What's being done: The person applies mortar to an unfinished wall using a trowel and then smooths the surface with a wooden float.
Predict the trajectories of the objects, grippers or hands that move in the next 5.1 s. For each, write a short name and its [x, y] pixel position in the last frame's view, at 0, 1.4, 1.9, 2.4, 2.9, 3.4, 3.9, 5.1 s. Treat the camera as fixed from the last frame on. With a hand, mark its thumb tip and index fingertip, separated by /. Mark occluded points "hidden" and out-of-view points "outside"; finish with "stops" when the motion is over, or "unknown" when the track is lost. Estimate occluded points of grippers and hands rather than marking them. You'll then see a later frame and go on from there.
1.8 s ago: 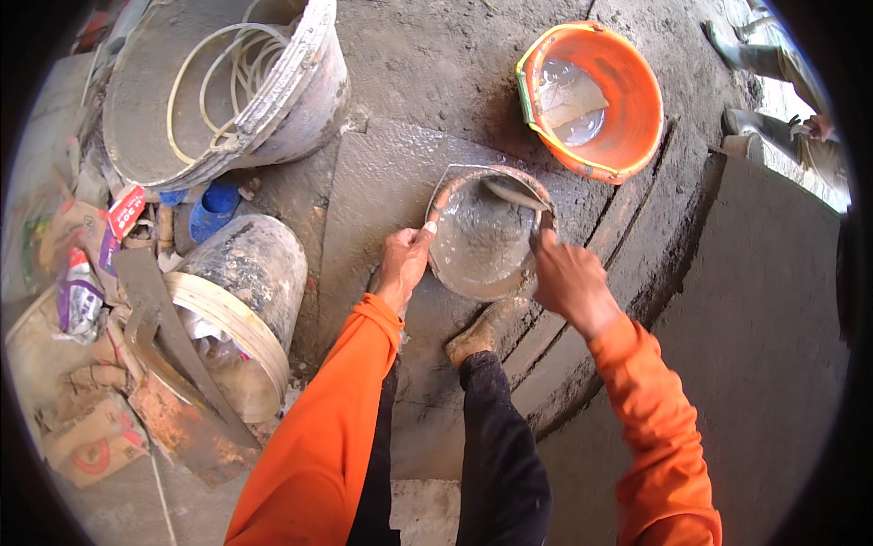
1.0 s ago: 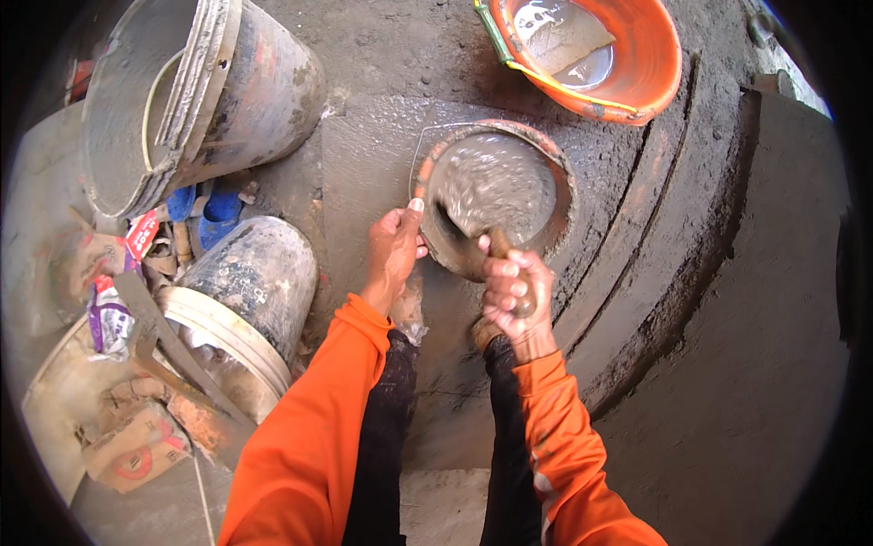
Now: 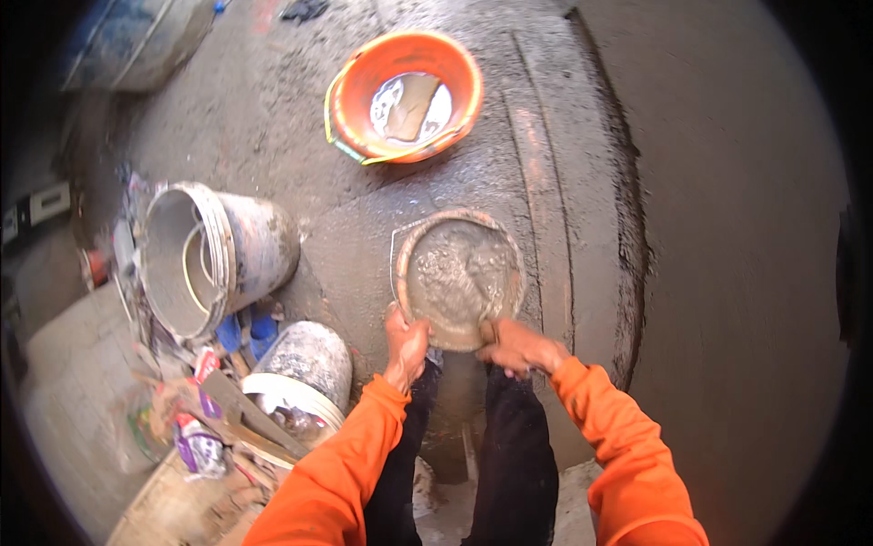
small mortar-stained orange bucket: [460, 278] [584, 485] [589, 500] [579, 461] [582, 414] [562, 424] [564, 401] [570, 416]
pointed trowel with wooden handle: [486, 328] [581, 518] [551, 519] [550, 527] [600, 502] [549, 419] [552, 481] [562, 444]
left hand: [427, 323]/[424, 309] [583, 476]/[594, 474] [599, 489]/[607, 489] [593, 448]/[599, 449] [593, 400]/[598, 400] [573, 404]/[577, 406] [588, 382]/[581, 376] [601, 397]/[590, 403]
right hand: [491, 354]/[490, 340] [559, 542]/[559, 530] [541, 535]/[545, 515] [554, 529]/[552, 520] [604, 497]/[599, 495] [544, 424]/[542, 415] [555, 476]/[553, 476] [546, 458]/[553, 444]

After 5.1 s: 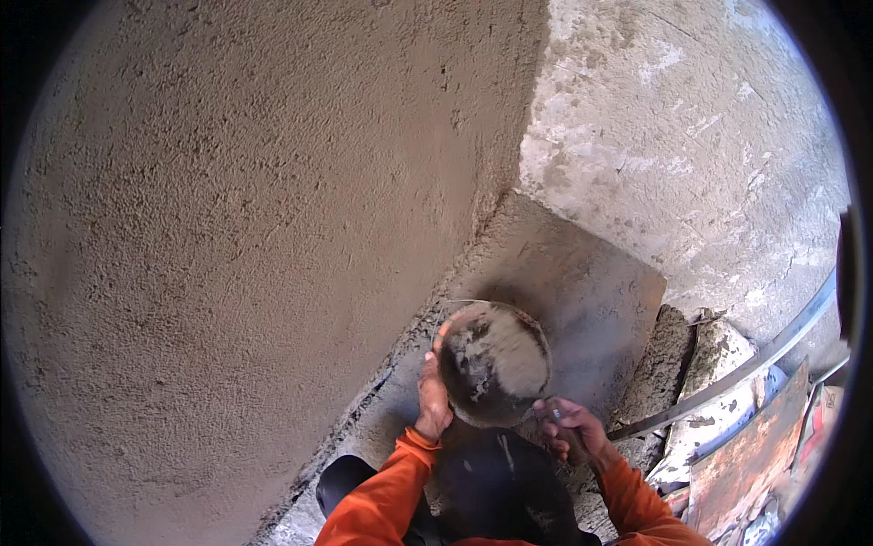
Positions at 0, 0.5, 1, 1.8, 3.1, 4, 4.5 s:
small mortar-stained orange bucket: [492, 363] [498, 359] [511, 356] [492, 364] [492, 359] [513, 357] [490, 359]
pointed trowel with wooden handle: [533, 390] [572, 149] [535, 389] [609, 255] [594, 298] [527, 394] [619, 338]
left hand: [432, 353]/[454, 341] [439, 345]/[459, 330] [459, 347]/[469, 340] [439, 351]/[454, 332] [433, 344]/[450, 333] [466, 345]/[472, 336] [458, 381]/[461, 370]
right hand: [567, 416]/[542, 403] [581, 175]/[579, 175] [542, 407]/[534, 400] [569, 234]/[584, 227] [582, 311]/[583, 293] [528, 406]/[523, 404] [624, 381]/[612, 342]

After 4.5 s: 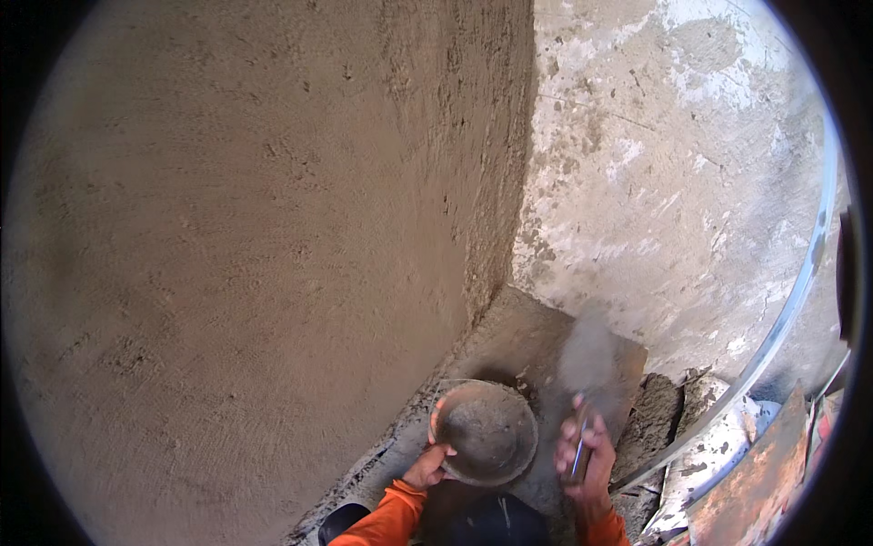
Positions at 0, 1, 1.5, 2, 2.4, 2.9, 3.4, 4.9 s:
small mortar-stained orange bucket: [482, 433] [505, 455] [449, 511] [485, 540] [660, 400] [522, 523] [649, 415] [715, 284]
pointed trowel with wooden handle: [584, 396] [518, 495] [607, 399] [692, 485] [731, 485] [773, 168] [797, 212] [794, 253]
left hand: [452, 451]/[455, 443] [471, 502]/[457, 470] outside/[402, 532] outside/[368, 536] outside/[560, 472] outside outside [728, 461]/[688, 386]
right hand: [590, 428]/[580, 401] [531, 516]/[519, 508] [565, 406]/[582, 385] [729, 506]/[688, 454] unknown

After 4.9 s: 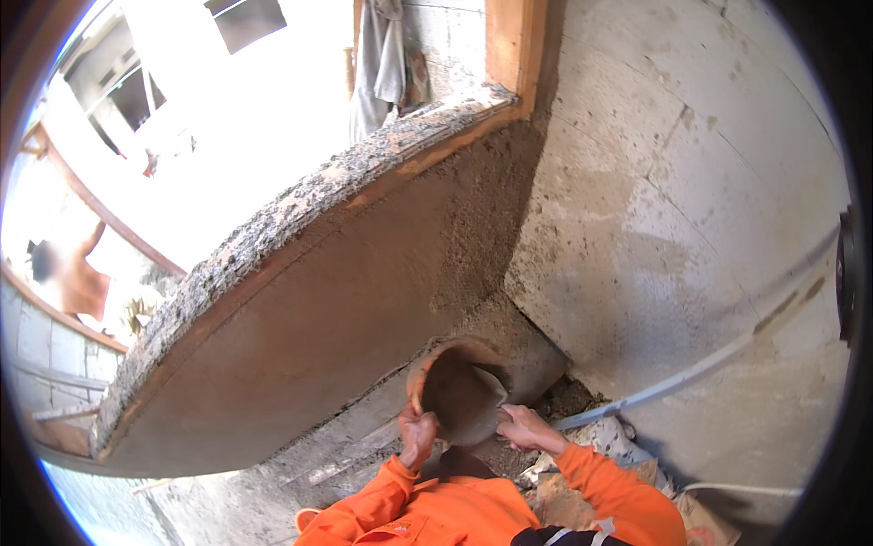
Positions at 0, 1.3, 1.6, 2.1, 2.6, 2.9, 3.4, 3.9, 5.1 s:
small mortar-stained orange bucket: [461, 390] [408, 391] [451, 374] [450, 353] [396, 387] [387, 384] [458, 361] [397, 371] [416, 356]
pointed trowel with wooden handle: [498, 404] [561, 229] [485, 385] [476, 384] [607, 246] [431, 390] [465, 403] [598, 298] [441, 396]
left hand: [430, 419]/[430, 402] [380, 417]/[377, 401] [418, 400]/[420, 384] [414, 381]/[409, 360] [357, 396]/[358, 385] [348, 388]/[352, 379] [412, 384]/[416, 370] [378, 386]/[367, 369] [385, 376]/[385, 362]
right hand: [499, 430]/[491, 419] [544, 273]/[544, 250] [488, 415]/[481, 400] [506, 417]/[479, 396] [550, 247]/[587, 243] [451, 414]/[447, 382] [486, 415]/[460, 406] [554, 304]/[574, 296] [483, 427]/[450, 407]

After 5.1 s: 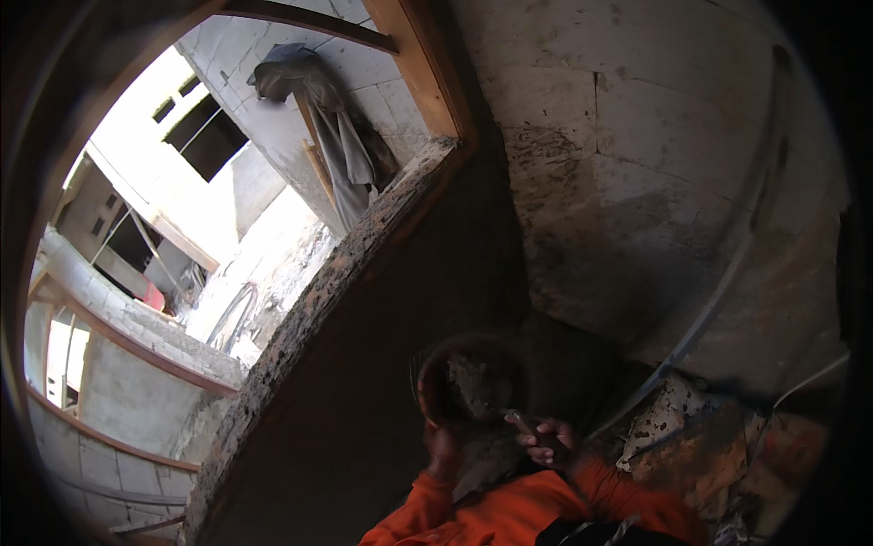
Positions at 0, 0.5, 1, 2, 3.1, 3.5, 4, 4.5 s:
small mortar-stained orange bucket: [472, 386] [453, 427] [452, 437] [432, 462] [463, 423] [432, 445] [423, 454] [479, 432]
pointed trowel with wooden handle: [502, 411] [605, 253] [488, 434] [614, 359] [476, 454] [596, 383] [473, 420] [486, 458]
left hand: [450, 414]/[447, 401] [411, 448]/[413, 437] [422, 457]/[419, 441] [413, 486]/[403, 467] [440, 455]/[434, 443] [411, 472]/[404, 460] [402, 483]/[397, 471] [447, 464]/[442, 447]
right hand: [550, 425]/[515, 418] [540, 265]/[576, 253] [491, 459]/[490, 442] [557, 365]/[594, 350] [509, 482]/[486, 466] [576, 422]/[589, 389] [501, 439]/[484, 415] [512, 468]/[490, 463]

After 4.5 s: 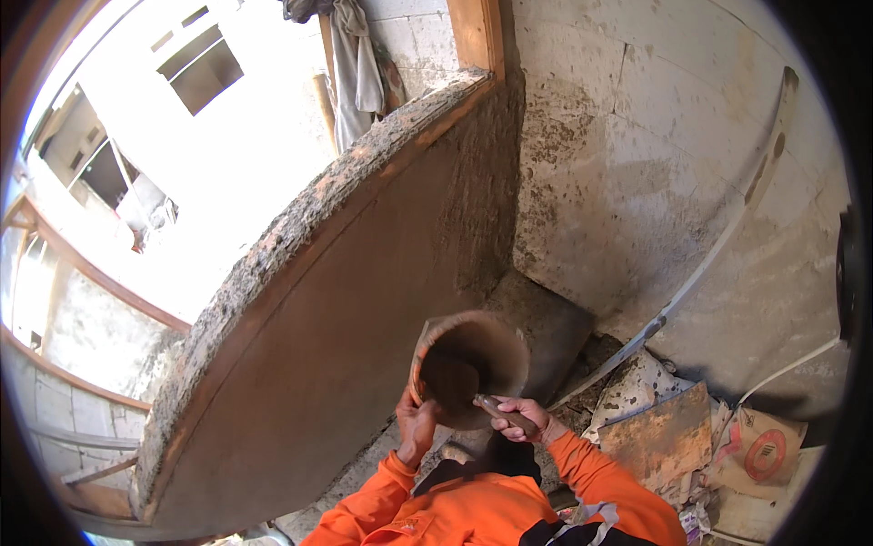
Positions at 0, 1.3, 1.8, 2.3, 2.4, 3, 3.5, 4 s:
small mortar-stained orange bucket: [469, 369] [466, 427] [454, 413] [384, 454] [383, 452] [491, 409] [535, 399] [431, 430]
pointed trowel with wooden handle: [476, 397] [502, 442] [519, 419] [493, 283] [504, 239] [519, 421] [538, 434] [597, 391]
left hand: [434, 402]/[429, 383] [440, 460]/[429, 427] [434, 449]/[424, 436] [373, 488]/[361, 475] [371, 486]/[360, 474] [464, 438]/[453, 403] [488, 441]/[478, 407] [411, 451]/[410, 451]
right hand: [504, 409]/[478, 404] [513, 448]/[502, 444] [553, 456]/[528, 436] [494, 302]/[506, 295] [500, 278]/[496, 253] [532, 434]/[538, 426] [566, 444]/[540, 441] [587, 432]/[587, 395]

